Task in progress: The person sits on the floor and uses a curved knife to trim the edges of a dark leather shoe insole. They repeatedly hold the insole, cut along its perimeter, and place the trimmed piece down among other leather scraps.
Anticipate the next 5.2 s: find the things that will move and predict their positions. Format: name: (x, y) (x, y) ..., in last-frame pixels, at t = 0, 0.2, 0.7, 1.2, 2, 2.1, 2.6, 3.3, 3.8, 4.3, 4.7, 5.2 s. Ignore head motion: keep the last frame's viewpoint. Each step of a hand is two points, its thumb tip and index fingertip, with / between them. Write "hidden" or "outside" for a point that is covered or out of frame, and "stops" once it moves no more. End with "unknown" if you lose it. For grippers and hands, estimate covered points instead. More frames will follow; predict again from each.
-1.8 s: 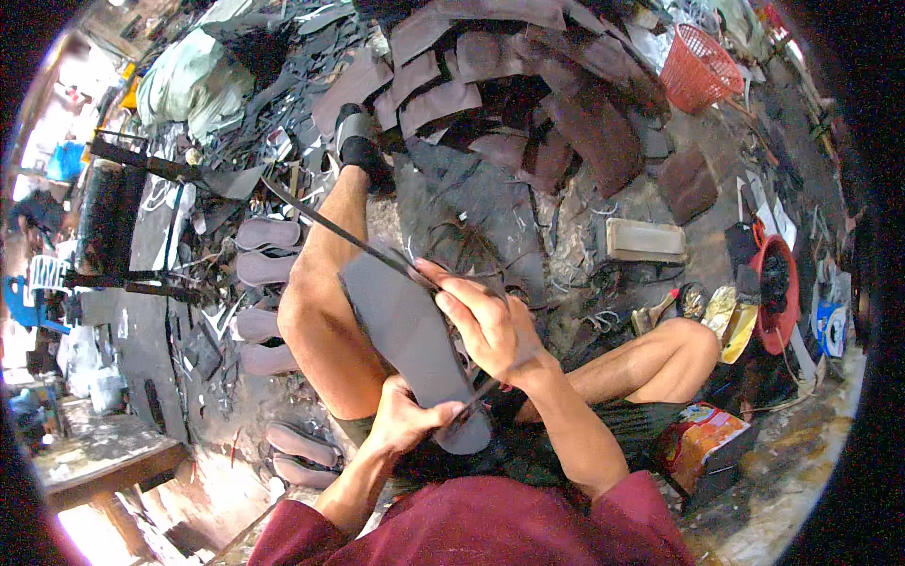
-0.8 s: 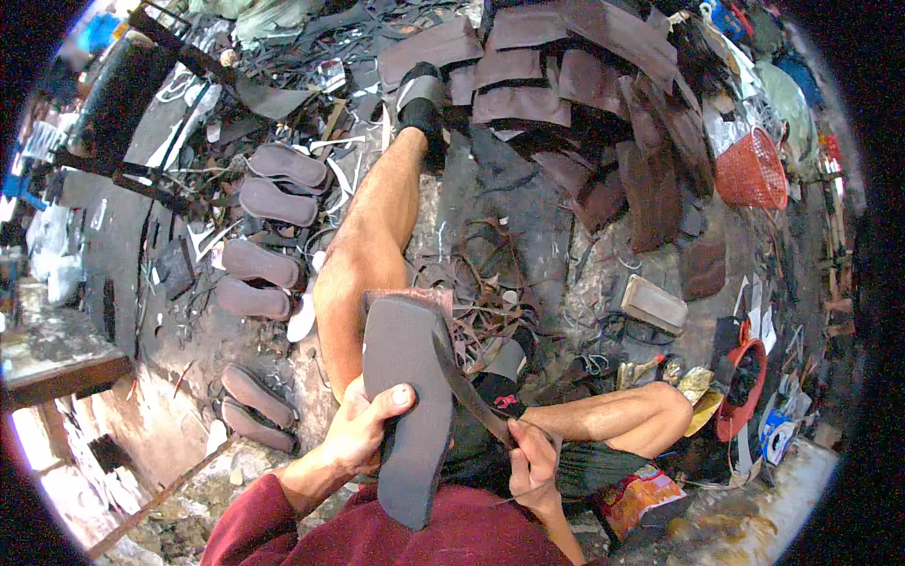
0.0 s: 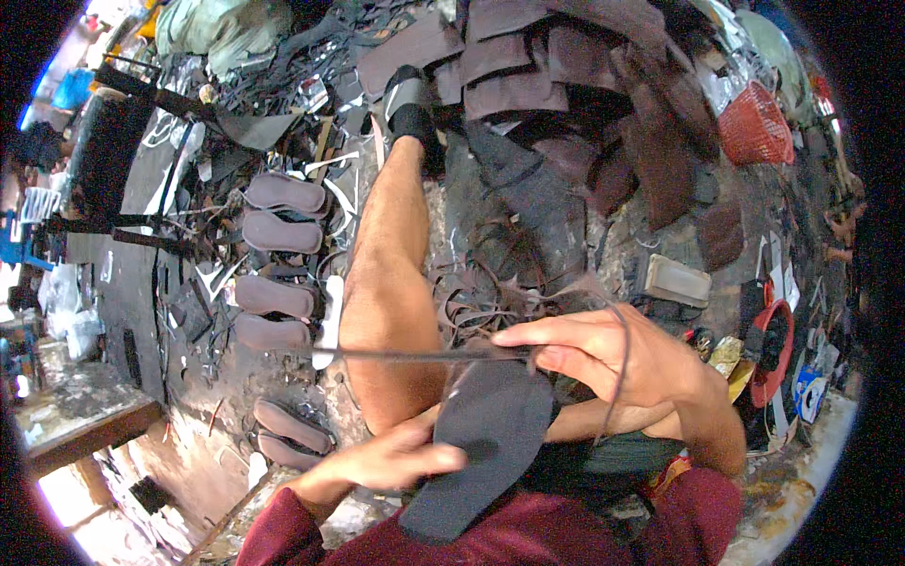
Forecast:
long curved knife: (431, 355) (516, 239) (601, 334) (552, 401) (493, 395) (485, 385) (666, 271) (812, 235) (826, 283) (662, 268) (657, 270) (702, 264)
dark leather insole: (484, 441) (446, 434) (494, 304) (460, 321) (431, 373) (428, 365) (488, 416) (245, 311) (265, 306) stops
dark leather insole: hidden hidden hidden hidden hidden hidden hidden hidden hidden (635, 164) (640, 173) (647, 139)
dark leather insole: hidden hidden hidden hidden hidden hidden hidden hidden hidden (665, 161) (670, 173) (702, 157)
left hand: (457, 447)/(481, 419) (418, 464)/(470, 404) (544, 368)/(519, 323) (495, 365)/(484, 331) (473, 422)/(455, 377) (475, 419)/(453, 376) (509, 415)/(498, 414) (262, 354)/(244, 345) (280, 336)/(282, 334) (413, 90)/(427, 58) (624, 172)/(657, 164) (660, 144)/(640, 130)
right hand: (544, 366)/(508, 324) (624, 394)/(591, 350) (626, 450)/(657, 402) (581, 477)/(608, 435) (577, 438)/(585, 389) (578, 430)/(579, 381) (610, 377)/(606, 325) (775, 305)/(771, 271) (774, 325)/(764, 321) (654, 307)/(650, 309) (648, 318)/(645, 319) (684, 304)/(707, 282)

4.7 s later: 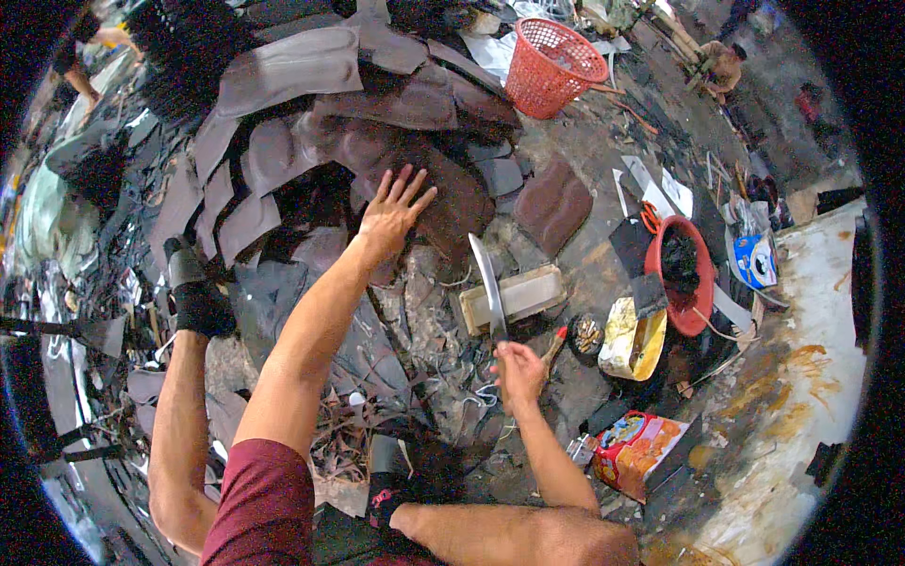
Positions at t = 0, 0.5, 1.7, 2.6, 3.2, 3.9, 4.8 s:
long curved knife: (491, 293) (542, 256) (483, 406) (324, 471) (194, 440) (330, 512) (255, 551)
dark leather insole: (421, 209) (334, 223) (253, 485) (270, 512) (277, 516) outside outside
dark leather insole: (455, 188) (409, 187) (265, 382) (319, 413) (332, 423) (342, 354) (342, 354)
left hand: (402, 220)/(433, 190) (327, 235)/(319, 222) (240, 495)/(225, 468) (268, 527)/(235, 486) (285, 537)/(253, 488) (221, 548)/(241, 515) (311, 565)/(322, 521)
right hand: (503, 347)/(504, 346) (543, 305)/(556, 272) (475, 524)/(470, 496) (422, 525)/(409, 515) (317, 520)/(302, 475) (413, 532)/(392, 517) (295, 528)/(272, 523)

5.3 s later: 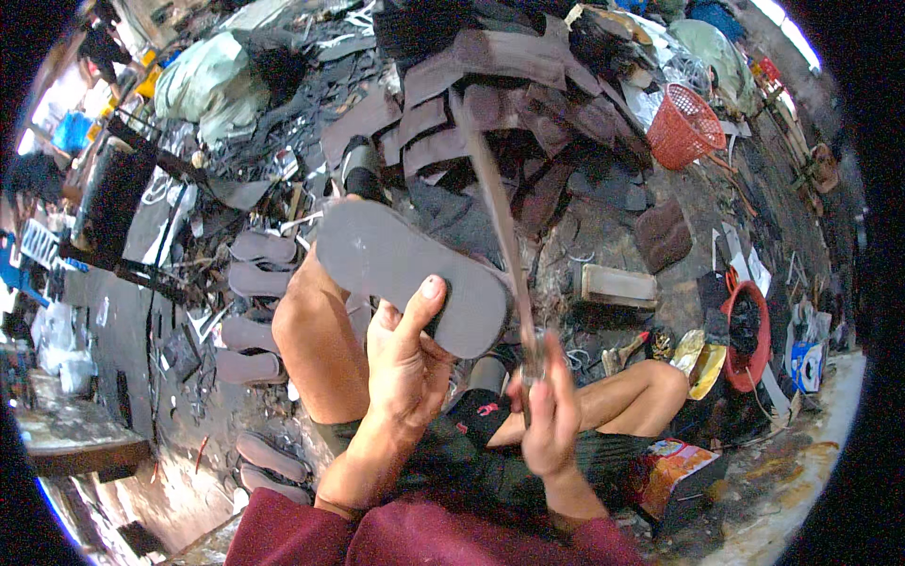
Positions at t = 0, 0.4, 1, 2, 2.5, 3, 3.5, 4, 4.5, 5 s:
long curved knife: (502, 233) (471, 338) (447, 400) (423, 405) (323, 383) (459, 252) (434, 341) (590, 218) (506, 149) (489, 231)
dark leather insole: (410, 273) (416, 308) (369, 337) (365, 414) (392, 433) (392, 297) (388, 320) (450, 376) (221, 347) (243, 361)
dark leather insole: (480, 280) (480, 280) (480, 280) (480, 280) (480, 280) (480, 280) (480, 280) (480, 280) (493, 273) (505, 267)
left hand: (423, 278)/(432, 265) (423, 321)/(435, 310) (375, 358)/(398, 369) (355, 377)/(376, 379) (409, 406)/(419, 394) (419, 325)/(408, 306) (416, 357)/(408, 341) (415, 377)/(360, 313) (269, 350)/(216, 365) (302, 347)/(288, 341)
right hand: (539, 381)/(545, 333) (538, 422)/(539, 394) (525, 441)/(515, 422) (500, 432)/(485, 410) (427, 375)/(394, 340) (528, 385)/(533, 339) (512, 401)/(524, 354) (500, 323)/(507, 294) (466, 238)/(476, 231) (530, 299)/(550, 282)

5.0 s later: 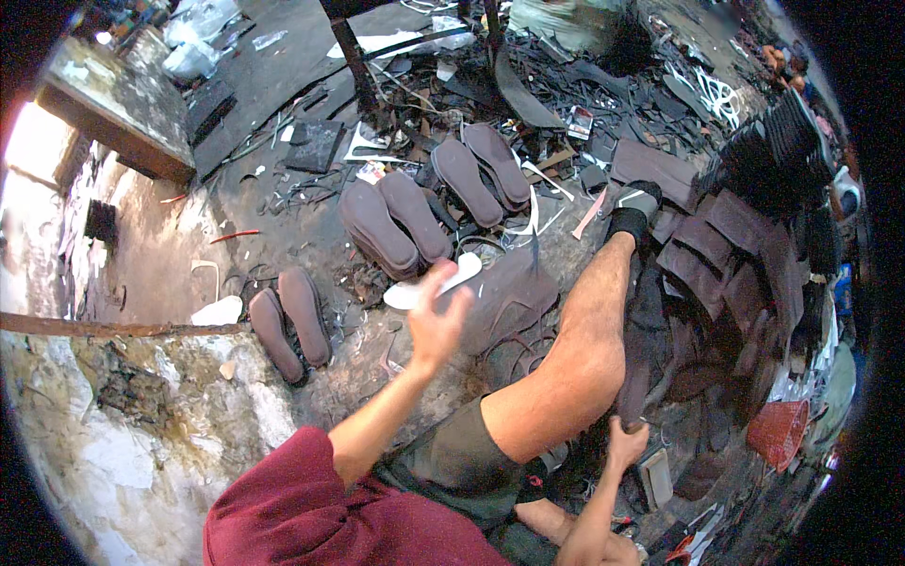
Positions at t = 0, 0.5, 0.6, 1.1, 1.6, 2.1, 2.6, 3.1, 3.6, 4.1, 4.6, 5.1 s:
long curved knife: (643, 347) (660, 444) (653, 447) (514, 487) (561, 402) (663, 408) (699, 441) (596, 465) (643, 318) (510, 475) (550, 400) (675, 399)
dark leather insole: (633, 389) (576, 460) (533, 470) (505, 470) (506, 478) (539, 472) (654, 437) (598, 406) (564, 414) (505, 484) (501, 484) (640, 354)
left hand: (465, 294)/(454, 272) (614, 414)/(616, 393) (582, 417)/(590, 393) (558, 414)/(559, 407) (552, 452)/(550, 436) (544, 423)/(551, 407) (668, 459)/(663, 436) (610, 444)/(605, 406) (562, 488)/(565, 435) (558, 426)/(561, 413) (556, 464)/(552, 445) (625, 433)/(606, 373)
right hand: (613, 420)/(635, 423) (589, 499)/(592, 493) (580, 518)/(596, 503) (517, 537)/(533, 524) (606, 489)/(621, 460) (653, 497)/(660, 461) (605, 541)/(632, 517) (573, 538)/(593, 521) (611, 413)/(634, 391) (515, 523)/(535, 510) (608, 467)/(610, 432) (623, 502)/(652, 473)

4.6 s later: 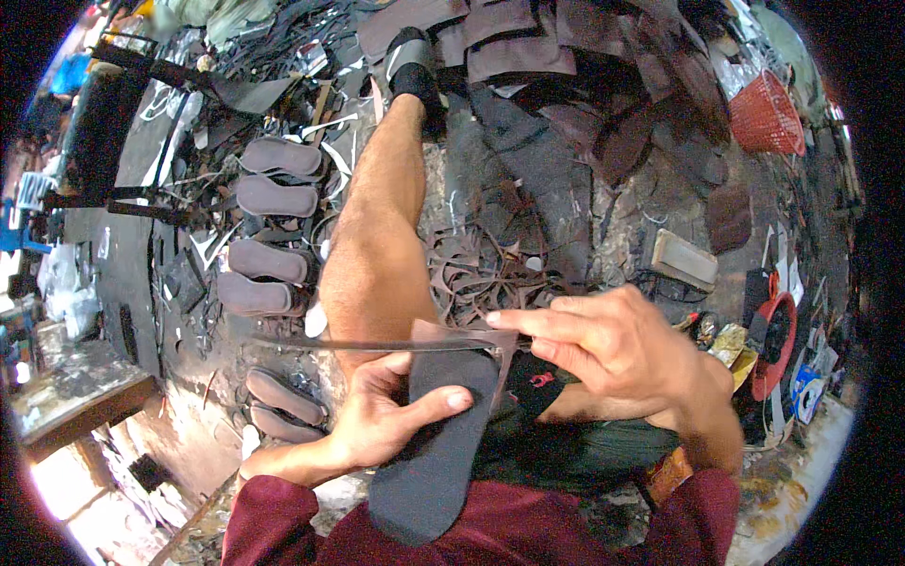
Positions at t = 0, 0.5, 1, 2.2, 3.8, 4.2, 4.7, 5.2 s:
long curved knife: (382, 345) (559, 214) (542, 352) (620, 197) (662, 282) (587, 407) (500, 324) (442, 147)
dark leather insole: (436, 441) (448, 215) (477, 287) (248, 263) (256, 265) stops
dark leather insole: hidden hidden hidden hidden (472, 247) (442, 265) (437, 286) (455, 302)
dark leather insole: hidden hidden hidden hidden (531, 211) (520, 197) (519, 232) (543, 267)
left hand: (464, 394)/(463, 369) (501, 315)/(449, 257) (504, 346)/(480, 293) (270, 247)/(248, 267) (496, 270)/(463, 237) (443, 261)/(415, 239) (445, 290)/(430, 261) (469, 319)/(442, 282)
right hand: (537, 354)/(500, 317) (607, 374)/(616, 317) (606, 428)/(606, 404) (621, 283)/(620, 262) (638, 394)/(648, 365) (604, 451)/(602, 431) (565, 401)/(561, 383) (507, 290)/(513, 252)

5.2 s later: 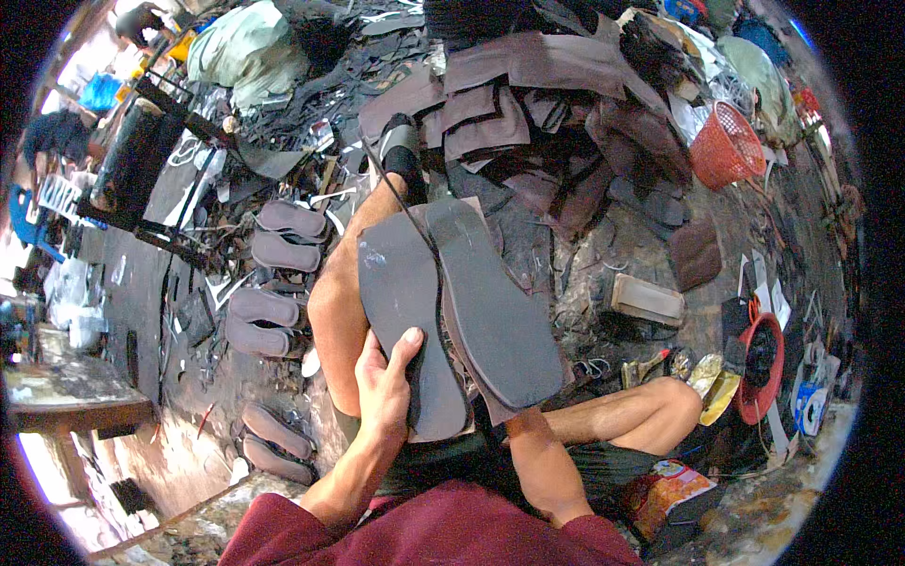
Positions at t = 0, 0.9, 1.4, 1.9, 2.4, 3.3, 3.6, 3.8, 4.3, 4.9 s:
long curved knife: (407, 212) (421, 370) (358, 365) (411, 301) (663, 314) (484, 366) (422, 294) (390, 220) (452, 432) (378, 370)
dark leather insole: (410, 323) (395, 429) (394, 426) (447, 432) (498, 453) (419, 320) (412, 333) (425, 340) (399, 438) (412, 440)
dark leather insole: (495, 307) (498, 433) (567, 399) (572, 343) (573, 293) stops
left hand: (417, 331)/(403, 311) (382, 373)/(395, 360) (399, 405)/(405, 384) (371, 397)/(422, 372) (453, 461)/(474, 436) (426, 321)/(420, 307) (426, 352)/(417, 334) (439, 369)/(427, 340) (371, 363)/(394, 363) (434, 400)/(441, 385)
right hand: (461, 323)/(465, 292) (487, 434)/(489, 406) (465, 352)/(438, 328) (529, 381)/(510, 360) (591, 412)/(607, 365) (534, 436)/(532, 410) (482, 362)/(477, 324) (450, 316)/(447, 280) (500, 463)/(494, 443) (480, 365)/(452, 337)

